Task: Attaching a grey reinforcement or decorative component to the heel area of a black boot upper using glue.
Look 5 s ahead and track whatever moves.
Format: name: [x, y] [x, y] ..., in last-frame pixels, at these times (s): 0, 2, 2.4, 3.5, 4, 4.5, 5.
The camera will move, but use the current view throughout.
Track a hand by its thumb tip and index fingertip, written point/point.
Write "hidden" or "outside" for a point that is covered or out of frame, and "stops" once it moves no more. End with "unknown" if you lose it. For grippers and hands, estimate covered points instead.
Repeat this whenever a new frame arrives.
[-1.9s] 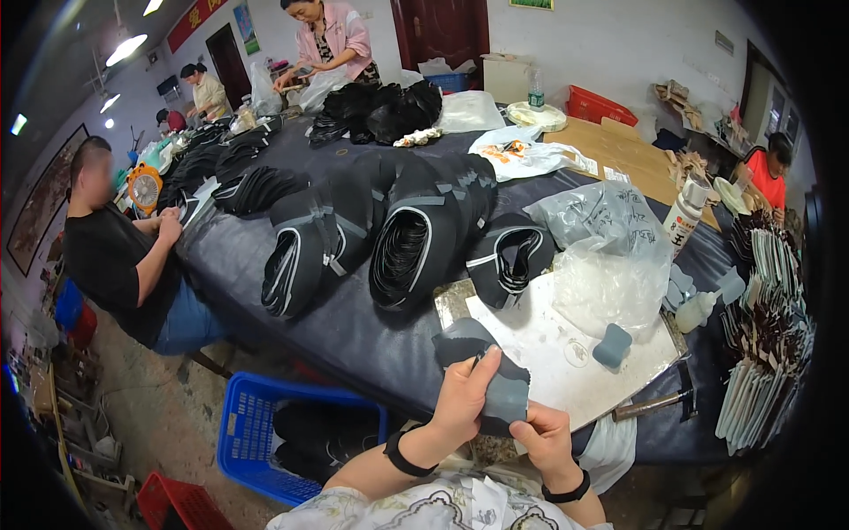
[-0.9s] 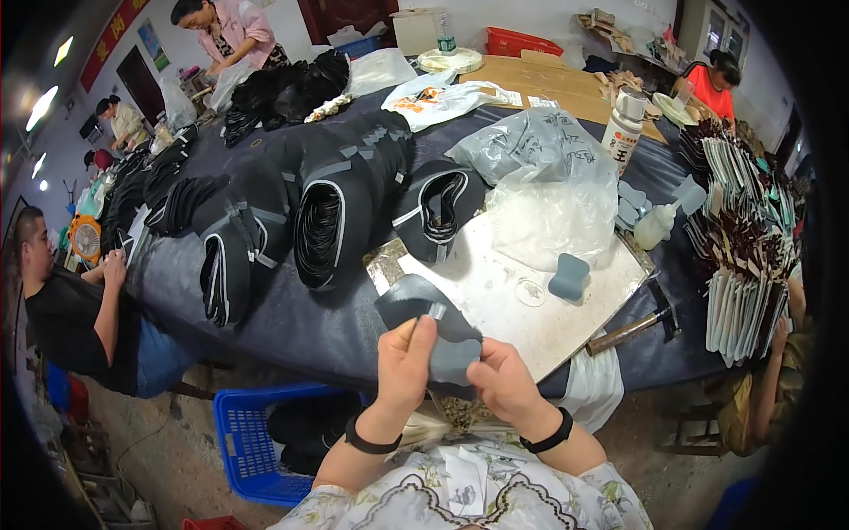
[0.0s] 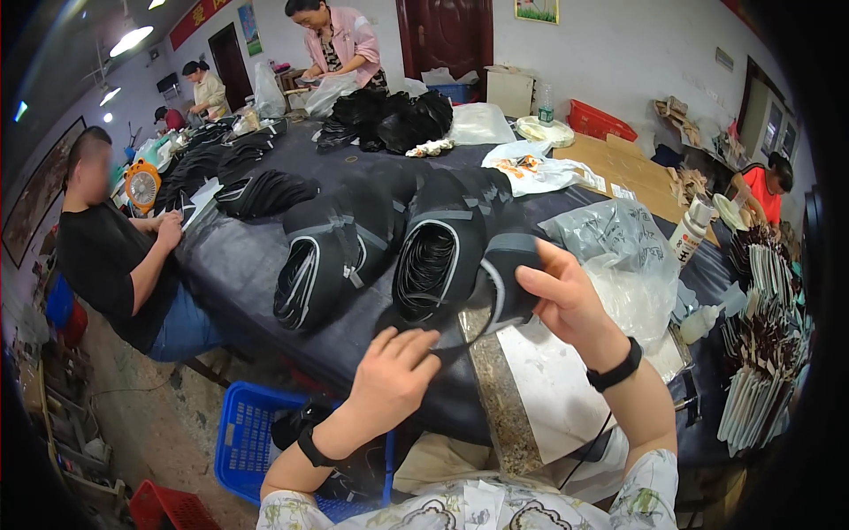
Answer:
black boot upper with grey heel patch: [497, 285] [444, 281] stops
left hand: [428, 374]/[431, 365] [262, 111]/[269, 127] [372, 154]/[375, 182] [467, 184]/[461, 197] [569, 511]/[555, 506] [508, 381]/[523, 351] [525, 385]/[533, 357]
right hand: [521, 274]/[499, 245] [436, 354]/[441, 360] [442, 314]/[444, 320] [491, 347]/[490, 352] [564, 385]/[562, 394] [559, 378]/[555, 388] [561, 373]/[555, 383]

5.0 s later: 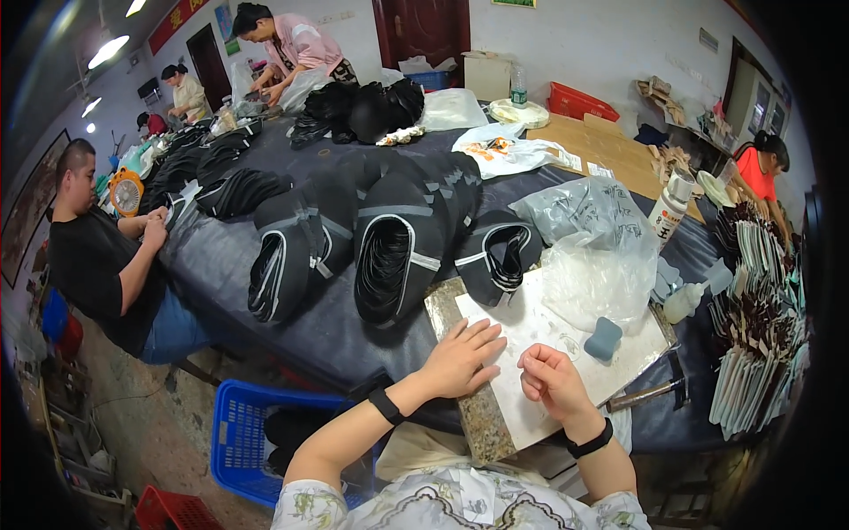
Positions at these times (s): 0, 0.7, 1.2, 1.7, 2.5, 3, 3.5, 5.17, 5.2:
black boot upper with white trim: [497, 257] [497, 257] [497, 257] [505, 254] [521, 255] [509, 263] [495, 327] [473, 322] [473, 322]
stack of grey heel patches: [604, 339] [604, 339] [604, 339] [604, 339] [604, 339] [604, 339] [604, 339] [550, 358] [551, 357]
left hand: [496, 370]/[503, 341] [495, 370]/[502, 341] [494, 369]/[502, 343] [505, 336]/[515, 306] [516, 321]/[519, 303] [539, 342]/[543, 327] [503, 427]/[512, 415] [534, 372]/[538, 353] [538, 376]/[543, 356]
right hand: [529, 357]/[523, 367] [554, 317]/[552, 319] [517, 303]/[512, 284] [527, 327]/[520, 305] [547, 310]/[543, 295] [575, 307]/[547, 303] [539, 342]/[528, 315] [560, 366]/[545, 360] [562, 366]/[546, 361]

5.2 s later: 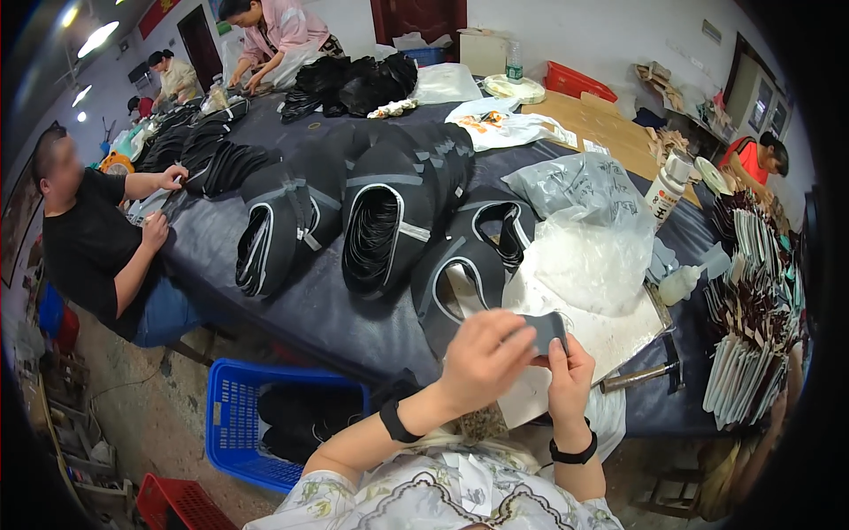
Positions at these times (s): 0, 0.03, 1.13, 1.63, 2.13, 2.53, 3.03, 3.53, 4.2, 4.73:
black boot upper with white trim: [455, 291] [455, 291] [455, 291] [455, 291] [455, 291] [455, 291] [455, 291] [455, 291] [475, 317] [471, 324]
stack of grey heel patches: [543, 333] [544, 332] [520, 335] [525, 341] [528, 344] [564, 325] [600, 302] [597, 328] stops
single grey heel patch: hidden hidden hidden [515, 330] [515, 341] [498, 313] [484, 307] [541, 376] [599, 344] [554, 349]
left hand: [526, 347]/[530, 327] [530, 352]/[535, 331] [508, 342]/[515, 340] [511, 355]/[516, 351] [509, 359]/[515, 355] [486, 325]/[484, 320] [470, 320]/[467, 317] [518, 389]/[526, 389] [527, 344]/[529, 335] [512, 371]/[535, 340]
right hand: [552, 342]/[537, 335] [554, 342]/[538, 337] [528, 349]/[526, 321] [526, 355]/[518, 329] [525, 354]/[515, 330] [572, 328]/[556, 322] [603, 309]/[594, 305] [563, 357]/[529, 366] [591, 348]/[596, 342] [543, 348]/[544, 348]

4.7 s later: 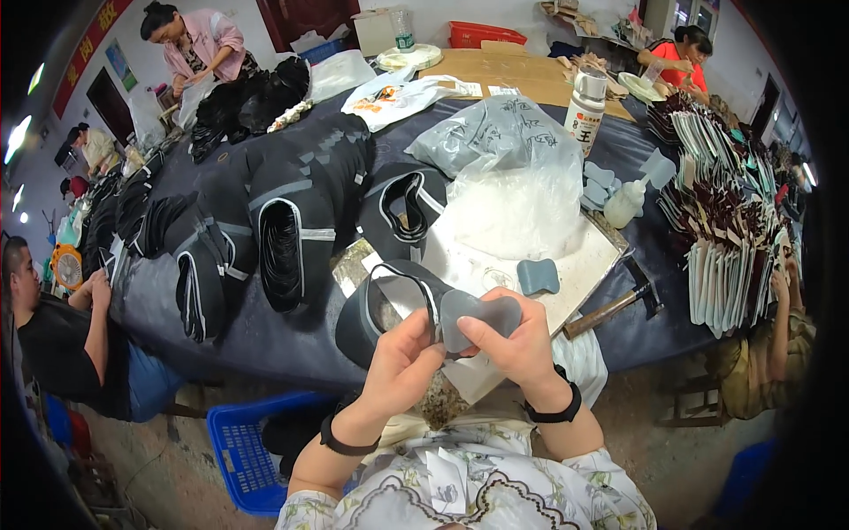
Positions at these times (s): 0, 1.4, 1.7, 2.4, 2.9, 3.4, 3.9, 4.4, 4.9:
black boot upper with white trim: [395, 311] [395, 305] [397, 302] [395, 306] [371, 320] [365, 316] [368, 321] stops
single grey heel patch: [478, 318] [447, 329] [440, 337] [460, 321] [454, 310] [451, 325] [447, 325] stops
translucent backing film: hidden hidden hidden [411, 307] [433, 336] [456, 368] stops
left hand: [442, 350]/[457, 313] [424, 338]/[434, 327] [415, 352]/[425, 339] [436, 357]/[437, 341] [422, 339]/[424, 313] [413, 333]/[426, 312] [401, 328]/[435, 320] [426, 333]/[439, 327] [406, 328]/[427, 345]
right hand: [464, 321]/[468, 319] [474, 311]/[486, 329] [459, 320]/[472, 336] [482, 299]/[485, 315] [466, 304]/[465, 302] [442, 324]/[452, 321] [442, 321]/[452, 321] [439, 324]/[449, 326] [436, 326]/[444, 327]

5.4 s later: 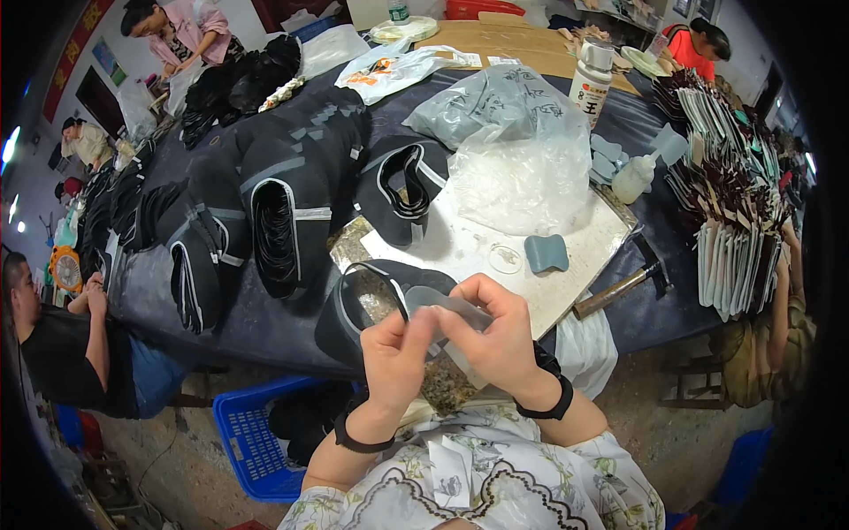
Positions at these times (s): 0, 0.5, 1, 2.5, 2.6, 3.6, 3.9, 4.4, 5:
black boot upper with white trim: [374, 307] [388, 314] [376, 329] [377, 320] [377, 320] [372, 321] [375, 317] [395, 343] [449, 350]
single grey heel patch: [444, 310] [446, 320] [462, 330] [438, 327] [437, 325] [435, 310] [432, 309] [389, 307] [475, 317]
left hand: [399, 313]/[434, 310] [419, 325]/[438, 319] [447, 346]/[450, 351] [435, 343]/[431, 345] [434, 342]/[430, 345] [437, 328]/[427, 345] [437, 322]/[438, 332] [372, 321]/[379, 312] [445, 333]/[455, 321]
right hand: [440, 309]/[452, 311] [468, 302]/[477, 311] [477, 326]/[484, 288] [454, 334]/[452, 323] [455, 334]/[452, 323] [458, 316]/[458, 310] [462, 308]/[463, 307] [556, 272]/[558, 278] [566, 363]/[578, 356]

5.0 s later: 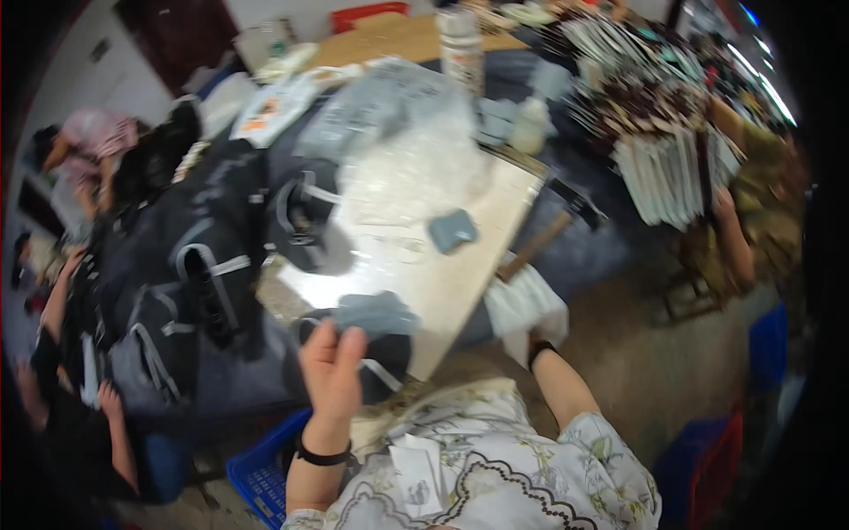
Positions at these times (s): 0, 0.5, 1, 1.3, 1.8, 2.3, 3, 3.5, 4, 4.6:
black boot upper with white trim: [361, 351] [337, 351] [323, 352] [318, 329] [315, 333] [321, 335] [326, 338] [332, 349] [330, 336] [334, 345]
single grey heel patch: [373, 314] [410, 350] [385, 345] [352, 325] [345, 343] [346, 359] [369, 364] [371, 368] [359, 360] [374, 369]
left hand: [351, 337]/[356, 324] [396, 374]/[406, 353] [396, 379]/[387, 379] [343, 360]/[339, 334] [313, 355]/[328, 331] [309, 353]/[328, 339] [358, 377]/[363, 355] [332, 350]/[349, 336] [353, 376]/[319, 315] [363, 376]/[338, 324]
right hand: [530, 321]/[540, 310] [441, 352]/[442, 331] [392, 329]/[397, 324] [405, 310]/[400, 319] [382, 335]/[387, 339] [385, 337]/[395, 339] [380, 334]/[380, 320] [378, 352]/[363, 306] [377, 369]/[356, 305] [365, 339]/[347, 308]

